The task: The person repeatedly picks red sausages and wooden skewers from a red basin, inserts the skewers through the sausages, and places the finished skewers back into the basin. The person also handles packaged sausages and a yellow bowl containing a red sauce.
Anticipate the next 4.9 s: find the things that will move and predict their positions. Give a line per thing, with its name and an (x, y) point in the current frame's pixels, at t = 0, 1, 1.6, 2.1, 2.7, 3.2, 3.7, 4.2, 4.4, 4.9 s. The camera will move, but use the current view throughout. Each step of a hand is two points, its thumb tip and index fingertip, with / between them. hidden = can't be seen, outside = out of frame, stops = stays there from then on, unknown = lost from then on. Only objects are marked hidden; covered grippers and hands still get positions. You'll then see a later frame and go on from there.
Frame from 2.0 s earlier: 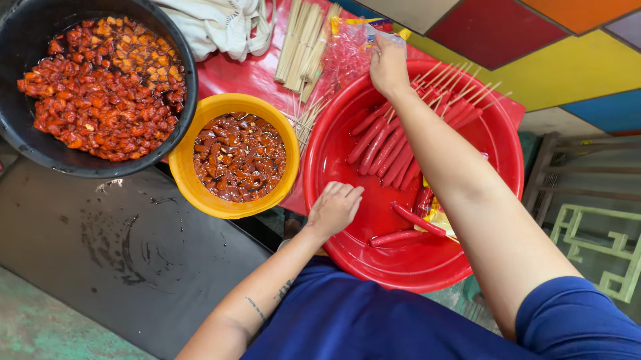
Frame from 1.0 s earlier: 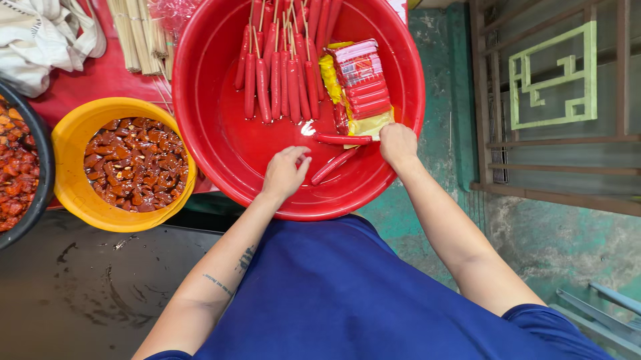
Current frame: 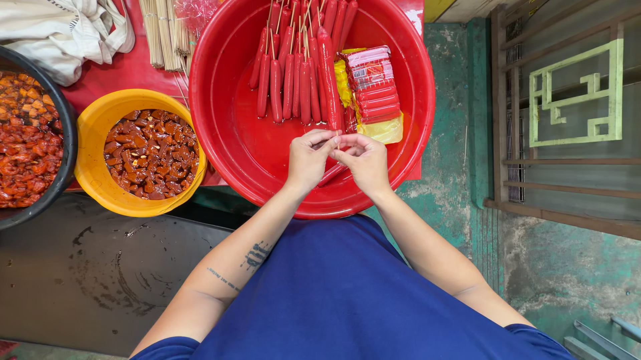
skewered red sausage: (329, 80) (342, 72) (342, 75) (346, 71) (350, 73) (350, 73) (384, 121) (327, 107) (326, 105) (334, 93)
clear red-tinted sausage casing: hidden hidden hidden hidden hidden hidden (422, 76) (427, 91) (404, 112) (388, 123)
left hand: (336, 140)/(338, 133) (337, 144)/(339, 139) (338, 146)/(342, 141) (341, 145)/(346, 138) (342, 146)/(349, 139) (344, 146)/(350, 139) (341, 166)/(349, 164) (276, 113)/(284, 108) (295, 82)/(295, 82) (329, 56)/(335, 52)
right hand: (335, 151)/(337, 141) (347, 132)/(352, 125) (354, 127)/(351, 117) (351, 127)/(351, 119) (360, 121)/(355, 118) (358, 128)/(358, 127) (439, 61)/(431, 64) (455, 69)/(448, 70) (427, 95)/(421, 95) (411, 114)/(408, 112)

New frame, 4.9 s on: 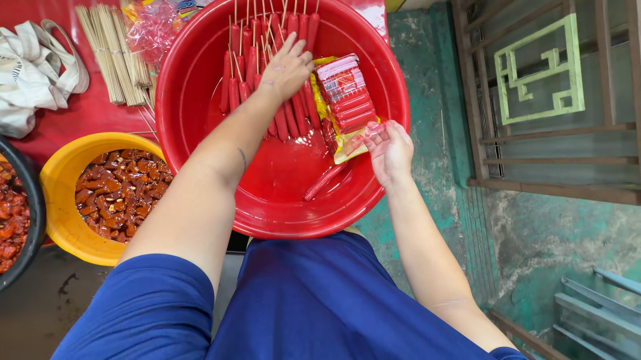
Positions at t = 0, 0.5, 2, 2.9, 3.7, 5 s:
skewered red sausage: (325, 181) (325, 181) (327, 185) (320, 115) (303, 102) (322, 103)
clear red-tinted sausage casing: (369, 134) (259, 38) hidden hidden hidden hidden
left hand: (302, 70)/(307, 65) (264, 164)/(260, 149) (289, 176)/(289, 163) (310, 178)/(310, 167) (313, 170)/(315, 160) (319, 176)/(325, 164)
right hand: (390, 123)/(387, 122) (273, 22)/(270, 24) (349, 181)/(335, 170) (316, 129)/(308, 126) (318, 151)/(316, 147) (325, 153)/(322, 150)

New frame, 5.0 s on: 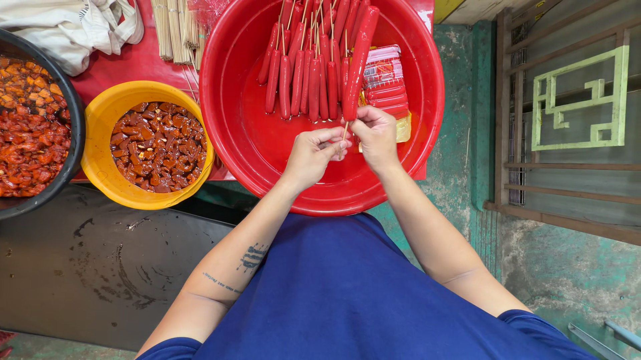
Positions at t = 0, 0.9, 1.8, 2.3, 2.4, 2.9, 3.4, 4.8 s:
skewered red sausage: (359, 64) (345, 60) (360, 73) (348, 59) (347, 57) (365, 58) (356, 49) (368, 76)
left hand: (342, 143)/(349, 133) (342, 139)/(348, 129) (340, 145)/(346, 137) (344, 138)/(349, 129) (343, 137)/(348, 128) (344, 136)/(350, 124) (345, 129)/(348, 119) (340, 150)/(348, 143)
right hand: (351, 120)/(349, 117) (354, 120)/(345, 119) (361, 122)/(362, 115) (352, 120)/(344, 118) (352, 116)/(343, 116) (355, 117)/(352, 116) (360, 111)/(355, 107) (362, 127)/(357, 125)

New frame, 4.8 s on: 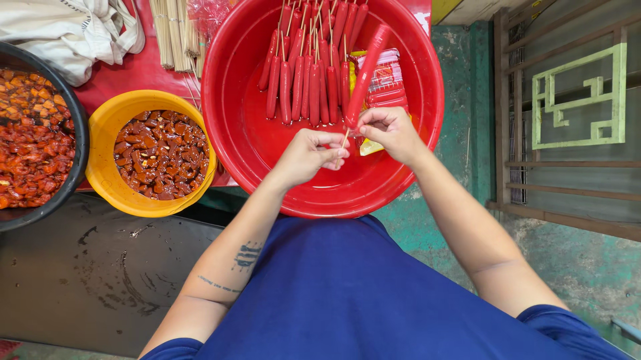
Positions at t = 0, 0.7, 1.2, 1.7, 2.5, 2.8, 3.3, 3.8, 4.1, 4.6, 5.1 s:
skewered red sausage: (366, 77) (360, 69) (356, 85) (362, 68) (371, 105) (369, 111) (287, 119) (288, 79) hidden hidden hidden
clear red-tinted sausage casing: hidden hidden hidden hidden (374, 108) (409, 89) (405, 105) (364, 126) (337, 102) outside outside
left hand: (340, 151)/(348, 145) (343, 144)/(350, 136) (333, 155)/(338, 151) (340, 146)/(348, 141) (332, 135)/(337, 144) (322, 142)/(324, 145) (258, 100)/(254, 103) (289, 53)/(290, 50) (292, 48)/(300, 41) (252, 122)/(248, 108) (251, 119)/(246, 104)
right hand: (361, 128)/(357, 126) (358, 127)/(356, 123) (377, 125)/(374, 123) (352, 129)/(345, 126) (390, 109)/(387, 106) (438, 71)/(434, 71) (436, 82)/(433, 87) (374, 115)/(369, 113) (347, 99)/(336, 91) outside outside

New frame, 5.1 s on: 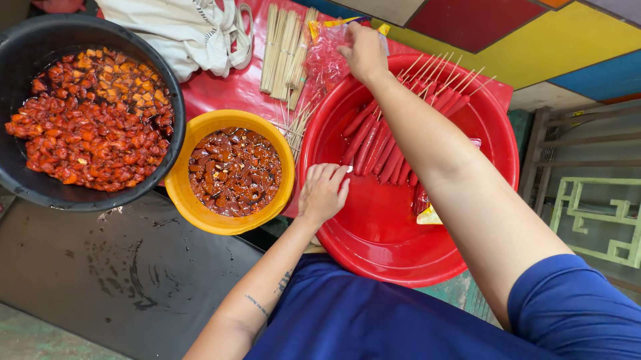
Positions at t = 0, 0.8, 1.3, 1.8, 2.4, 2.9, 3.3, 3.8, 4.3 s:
yellow hotdog package: (431, 210) (431, 210) (431, 210) (431, 210) (431, 210) (480, 182) (519, 203) (456, 226) (415, 214)
steel cleaver: hidden hidden hidden (498, 131) (496, 141) (559, 179) (563, 194) (516, 204) (441, 214)
left hand: (347, 181)/(347, 166) (354, 180)/(354, 169) (358, 177)/(357, 165) (436, 222)/(439, 212) (454, 233)/(459, 221) (456, 215)/(459, 210) (493, 182)/(496, 180) (452, 196)/(453, 194) (407, 190)/(406, 188)
right hand: (343, 52)/(349, 43) (450, 147)/(452, 141) (530, 178)/(528, 175) (504, 167)/(505, 165) (489, 175)/(493, 170) (548, 213)/(540, 219) (555, 239)/(538, 236) (520, 251)/(509, 255) (468, 249)/(474, 244)

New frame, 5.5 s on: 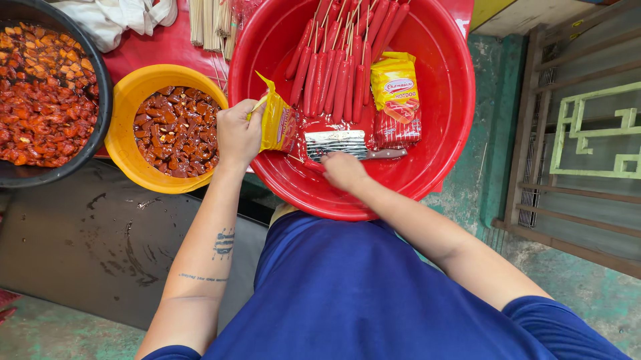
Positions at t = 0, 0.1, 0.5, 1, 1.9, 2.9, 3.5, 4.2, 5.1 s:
yellow hotdog package: (277, 124) (276, 123) (275, 121) (284, 119) (284, 117) (289, 114) (291, 117) (295, 107) (295, 119)
skewered red sausage: (317, 167) (316, 167) (348, 163) (393, 38) (389, 28) stops
left hand: (263, 102)/(263, 105) (264, 101)/(264, 103) (263, 100)/(263, 104) (283, 110)/(283, 113) (278, 124)/(279, 123) (289, 124)/(290, 126) (292, 128)/(293, 129) (286, 106)/(286, 108) (290, 111)/(288, 109)
right hand: (330, 170)/(331, 165) (324, 169)/(325, 168) (352, 170)/(356, 164) (390, 37)/(399, 28) (289, 26)/(304, 23) (309, 77)/(283, 69) (300, 80)/(285, 56) (348, 101)/(367, 86) (372, 152)/(371, 150)

